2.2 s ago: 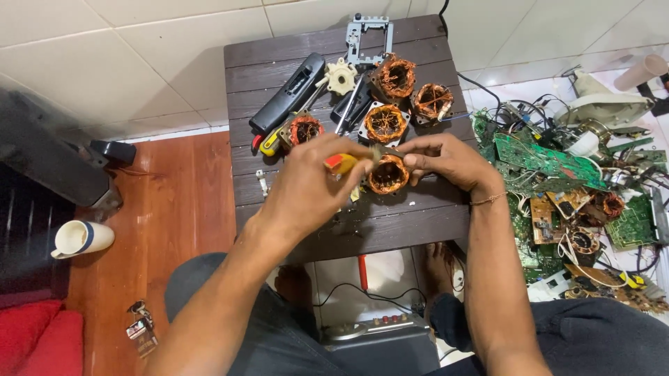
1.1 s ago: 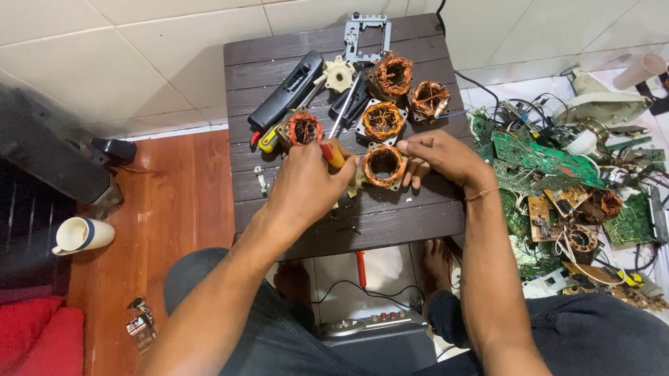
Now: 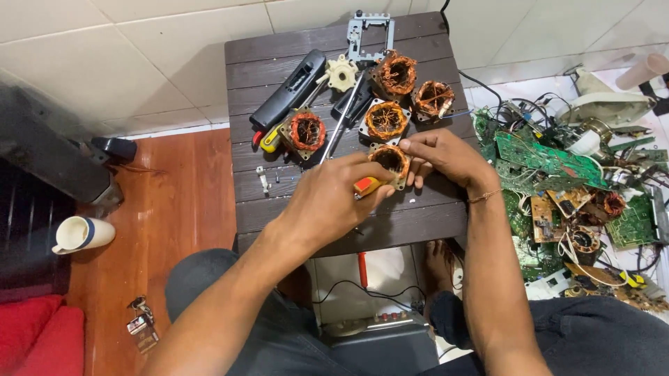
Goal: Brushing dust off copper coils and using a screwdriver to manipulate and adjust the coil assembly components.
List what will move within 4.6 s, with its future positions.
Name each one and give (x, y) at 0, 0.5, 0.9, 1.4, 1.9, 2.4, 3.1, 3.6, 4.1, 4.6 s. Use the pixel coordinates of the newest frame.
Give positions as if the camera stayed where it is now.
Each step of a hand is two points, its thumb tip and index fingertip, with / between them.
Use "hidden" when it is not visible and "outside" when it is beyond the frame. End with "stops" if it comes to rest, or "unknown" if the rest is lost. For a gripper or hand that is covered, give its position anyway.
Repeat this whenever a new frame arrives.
yellow paintbrush with red tip: (371, 185) (383, 197) (392, 196) (372, 169) (373, 164) (348, 150) (337, 144) (341, 152) (341, 149) (341, 155)
copper coil stator with metal core: (389, 164) (388, 164) (388, 163) (392, 182) (391, 187) (383, 179) stops
left hand: (384, 189)/(390, 183) (396, 204)/(401, 199) (401, 204)/(404, 201) (392, 163)/(391, 161) (390, 159)/(382, 161) (364, 143)/(361, 145) (350, 138)/(346, 148) (352, 150)/(344, 167) (355, 150)/(342, 165) (357, 156)/(353, 165)
right hand: (403, 145)/(397, 158) (403, 146)/(397, 157) (402, 147)/(397, 157) (406, 160)/(395, 158) (406, 170)/(391, 160) (402, 174)/(389, 160) (400, 171)/(390, 163) (400, 165)/(387, 159) stops

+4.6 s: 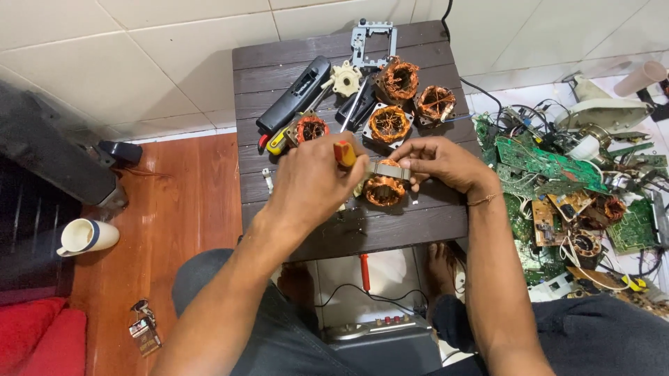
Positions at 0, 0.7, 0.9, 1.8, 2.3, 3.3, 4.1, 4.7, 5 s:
yellow paintbrush with red tip: (347, 158) (340, 159) (355, 167) (353, 161) (354, 163) (355, 157) (342, 153) (340, 147) (338, 146)
left hand: (363, 158)/(358, 168) (340, 159)/(337, 172) (363, 170)/(355, 181) (369, 165)/(351, 180) (361, 167)/(352, 178) (375, 152)/(369, 157) (351, 148)/(346, 161) (352, 144)/(347, 155) (353, 138)/(351, 147)
right hand: (400, 167)/(388, 161) (400, 164)/(388, 159) (399, 161)/(389, 158) (408, 151)/(393, 158) (403, 171)/(391, 162) (400, 160)/(390, 161) (397, 187)/(377, 160) (391, 193)/(378, 163) (387, 187)/(377, 156)

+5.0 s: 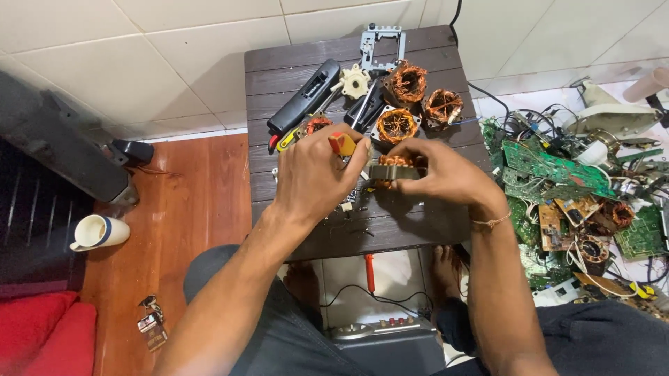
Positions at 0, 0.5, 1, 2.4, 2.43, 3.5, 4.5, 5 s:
yellow paintbrush with red tip: (347, 147) (352, 148) (374, 159) (368, 156) (363, 152) (366, 160) (349, 147) (350, 153)
copper coil stator with metal core: (393, 172) (385, 162) (396, 165) (390, 164) (389, 163) (390, 163) (384, 161) (382, 160)
left hand: (362, 139)/(360, 148) (366, 143)/(364, 145) (391, 156)/(387, 159) (374, 168)/(385, 158) (372, 166)/(383, 157) (375, 169)/(387, 161) (369, 153)/(375, 147) (353, 157)/(362, 155)
right hand: (394, 189)/(385, 158) (381, 187)/(373, 140) (380, 185)/(371, 138) (373, 177)/(371, 140) stops

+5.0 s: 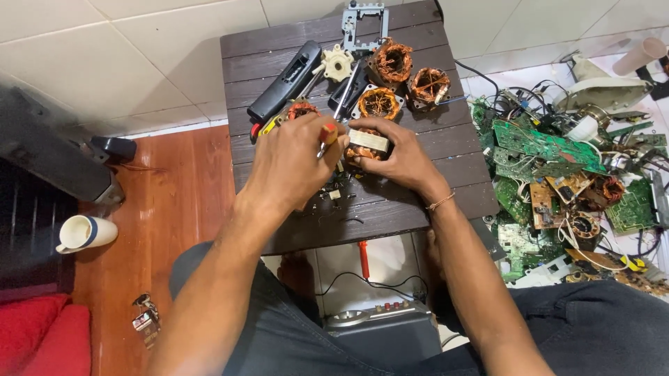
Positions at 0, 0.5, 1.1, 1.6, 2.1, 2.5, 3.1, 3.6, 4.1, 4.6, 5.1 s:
yellow paintbrush with red tip: (331, 137) (337, 149) (339, 150) (340, 149) (342, 151) (345, 147) (333, 137) (346, 136) (331, 132) stops
left hand: (335, 141)/(344, 139) (338, 151)/(341, 153) (341, 154)/(340, 154) (340, 154)/(338, 155) (344, 156)/(339, 158) (351, 152)/(340, 160) (338, 138)/(332, 148) (364, 135)/(365, 133) (347, 133)/(351, 128) (348, 140)/(346, 140) (342, 137)/(342, 144)

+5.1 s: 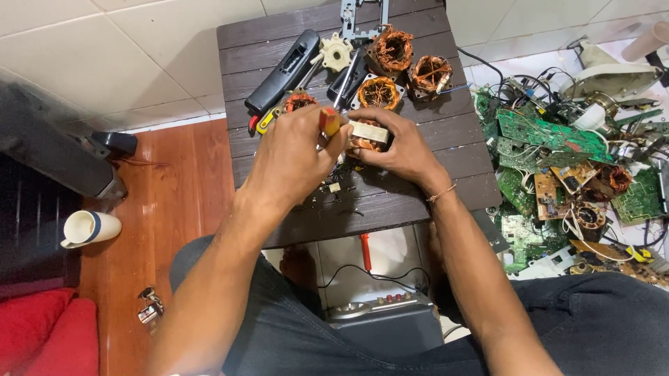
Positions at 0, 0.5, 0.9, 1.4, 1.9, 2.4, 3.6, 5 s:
yellow paintbrush with red tip: (331, 124) (342, 135) (340, 132) (348, 137) (350, 140) (352, 145) (351, 145) (323, 123)
left hand: (341, 128)/(341, 135) (354, 135)/(352, 140) (349, 133)/(345, 139) (354, 139)/(346, 146) (357, 144)/(348, 148) (357, 148)/(351, 148) (357, 148)/(353, 148) (341, 126)/(335, 131)

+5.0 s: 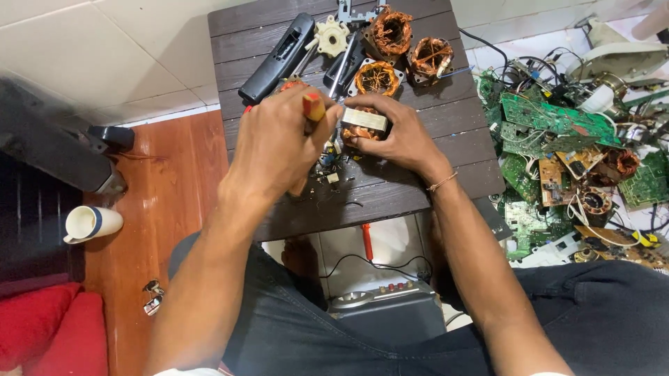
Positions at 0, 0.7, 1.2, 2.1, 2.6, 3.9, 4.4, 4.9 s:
yellow paintbrush with red tip: (316, 111) (324, 111) (331, 122) (321, 115) (328, 125) (327, 122) (323, 114) (332, 118)
left hand: (334, 113)/(328, 118) (339, 112)/(338, 114) (344, 125)/(345, 122) (335, 121)/(322, 133) (339, 122)/(342, 123) (335, 124)/(342, 123) (338, 113)/(344, 112) (352, 117)/(354, 112)

